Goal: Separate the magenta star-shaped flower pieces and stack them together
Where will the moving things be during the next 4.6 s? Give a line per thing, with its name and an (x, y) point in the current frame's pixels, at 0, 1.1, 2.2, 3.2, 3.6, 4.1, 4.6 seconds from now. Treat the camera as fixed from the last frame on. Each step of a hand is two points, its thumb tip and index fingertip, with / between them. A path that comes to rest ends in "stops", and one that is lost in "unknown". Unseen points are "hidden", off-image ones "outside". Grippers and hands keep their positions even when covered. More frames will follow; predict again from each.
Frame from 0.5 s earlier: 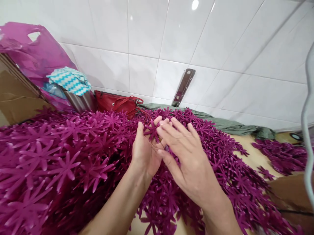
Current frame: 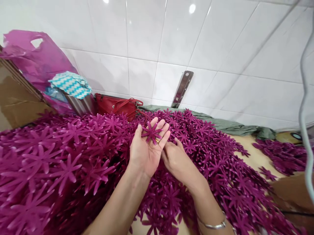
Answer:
magenta star-shaped flower piece: (152, 133) (149, 133) (174, 131) (152, 121) (150, 122) (147, 124) (155, 129)
left hand: (141, 125)/(155, 119) (139, 126)/(151, 123) (170, 132)/(168, 130) (149, 125)/(147, 121) (149, 125)/(144, 122) (141, 123)/(142, 121) (148, 124)/(156, 124)
right hand: (160, 147)/(156, 148) (161, 146)/(156, 137) (186, 131)/(183, 126) (148, 153)/(154, 155) (148, 151)/(153, 155) (150, 153)/(153, 153) (155, 146)/(153, 132)

